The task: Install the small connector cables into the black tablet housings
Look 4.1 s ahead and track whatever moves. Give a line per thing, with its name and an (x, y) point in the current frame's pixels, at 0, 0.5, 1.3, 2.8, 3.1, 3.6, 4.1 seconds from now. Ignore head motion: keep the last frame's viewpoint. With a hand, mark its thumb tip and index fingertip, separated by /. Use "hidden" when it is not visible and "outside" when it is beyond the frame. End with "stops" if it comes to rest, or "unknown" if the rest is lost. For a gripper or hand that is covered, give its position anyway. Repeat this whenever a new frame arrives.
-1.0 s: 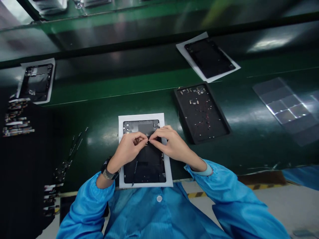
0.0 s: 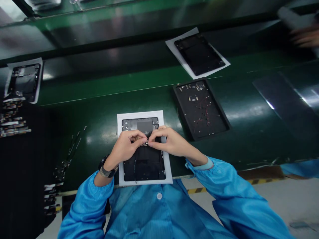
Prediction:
black flex connector cable: (136, 159) (136, 159) (136, 159) (136, 160) (137, 159) (138, 159) (136, 153)
left hand: (147, 139)/(147, 142) (147, 139)/(148, 141) (147, 140)/(148, 143) (148, 140)/(149, 144) (148, 140)/(148, 144) (147, 140)/(148, 142) (118, 149)/(112, 144)
right hand: (148, 143)/(149, 146) (148, 142)/(149, 145) (148, 144)/(149, 146) (148, 145)/(150, 148) (147, 145)/(149, 148) (148, 144)/(148, 144) (160, 172)/(158, 169)

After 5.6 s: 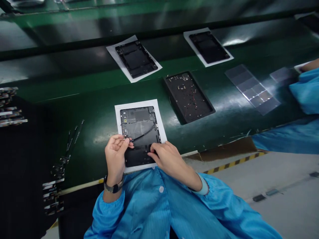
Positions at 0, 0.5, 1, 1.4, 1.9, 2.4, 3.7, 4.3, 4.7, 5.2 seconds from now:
black tablet housing on white sheet: (136, 59) (136, 59) (136, 59) (136, 59) (136, 59) (136, 59) (136, 59) (136, 59) (136, 59) (121, 67)
black flex connector cable: (143, 134) (145, 137) (146, 131) (144, 130) (145, 130) (155, 134) (156, 137) (145, 135) (79, 66) (79, 66)
left hand: (130, 138)/(123, 137) (136, 142)/(130, 137) (141, 147)/(138, 143) (140, 144)/(137, 141) (142, 145)/(139, 141) (152, 150)/(150, 147) (153, 154)/(150, 153) (144, 155)/(145, 157) (123, 123)/(124, 118) (124, 109)/(125, 111)
right hand: (150, 153)/(153, 155) (152, 154)/(149, 155) (153, 152)/(150, 153) (153, 150)/(148, 148) (154, 150)/(152, 152) (155, 153)/(155, 157) (154, 156)/(155, 160) (164, 120)/(161, 123) (114, 66)/(118, 66) unknown

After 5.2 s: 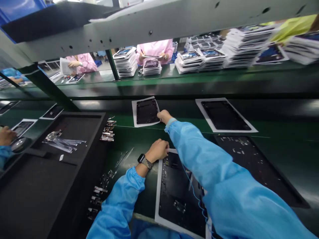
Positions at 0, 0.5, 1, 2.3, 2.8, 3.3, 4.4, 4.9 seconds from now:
black tablet housing on white sheet: (180, 191) (165, 141) (155, 111) (148, 115) stops
black tablet housing on white sheet: (164, 120) (177, 136) (181, 182) stops
black flex connector cable: hidden hidden hidden (124, 158) (125, 160) (152, 179) (181, 196) (180, 196)

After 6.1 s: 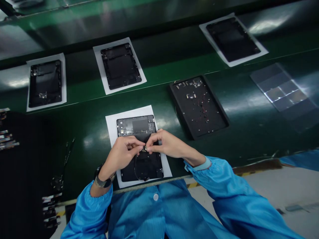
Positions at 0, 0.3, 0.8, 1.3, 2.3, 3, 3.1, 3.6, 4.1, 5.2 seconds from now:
black tablet housing on white sheet: (139, 149) (139, 149) (139, 149) (139, 149) (139, 149) (139, 149) (139, 149) (139, 149) (139, 149) (116, 66)
black flex connector cable: (135, 165) (136, 165) (115, 150) (142, 143) (153, 143) (153, 142) (153, 142) (153, 142) (150, 140) (116, 67)
left hand: (144, 146)/(147, 147) (144, 147)/(148, 148) (95, 147)/(92, 140) (132, 161)/(128, 156) (150, 164)/(144, 161) (151, 165)/(144, 162) (151, 165)/(145, 162) (152, 165)/(145, 162) (147, 169)/(144, 165) (115, 37)/(110, 31)
right hand: (146, 149)/(146, 152) (146, 149)/(147, 152) (154, 152)/(155, 150) (151, 159)/(150, 164) (151, 165)/(154, 169) (150, 163)/(154, 168) (150, 165)/(153, 169) (152, 165)/(154, 169) (152, 167)/(152, 166) unknown

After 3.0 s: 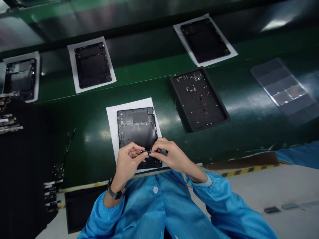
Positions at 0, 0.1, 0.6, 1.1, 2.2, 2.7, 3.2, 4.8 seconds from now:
black tablet housing on white sheet: (138, 137) (138, 137) (138, 137) (138, 137) (117, 53) (53, 74) stops
black tablet housing on white sheet: (92, 65) (92, 65) (92, 65) (92, 65) (92, 65) (61, 63) (31, 61) (128, 135)
black flex connector cable: (152, 135) (152, 135) (154, 134) (152, 132) (59, 68) stops
left hand: (150, 153)/(143, 151) (150, 153)/(144, 151) (151, 154)/(144, 151) (146, 157)/(143, 154) (117, 28)/(112, 22) unknown

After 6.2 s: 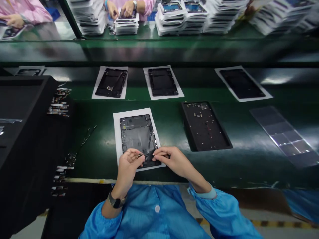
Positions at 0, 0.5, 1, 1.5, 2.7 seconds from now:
black flex connector cable: (149, 141) (151, 142) (151, 142) (152, 145) (137, 137)
black tablet housing on white sheet: (162, 82) (162, 82) (162, 82) (162, 82) (140, 79)
left hand: (146, 156)/(139, 154) (151, 155)/(147, 153) (151, 157)/(147, 155) (153, 159)/(147, 157) (125, 112)/(126, 114)
right hand: (153, 156)/(152, 158) (153, 158)/(152, 161) (152, 159)/(152, 163) (152, 160)/(153, 163) (150, 80)/(154, 82)

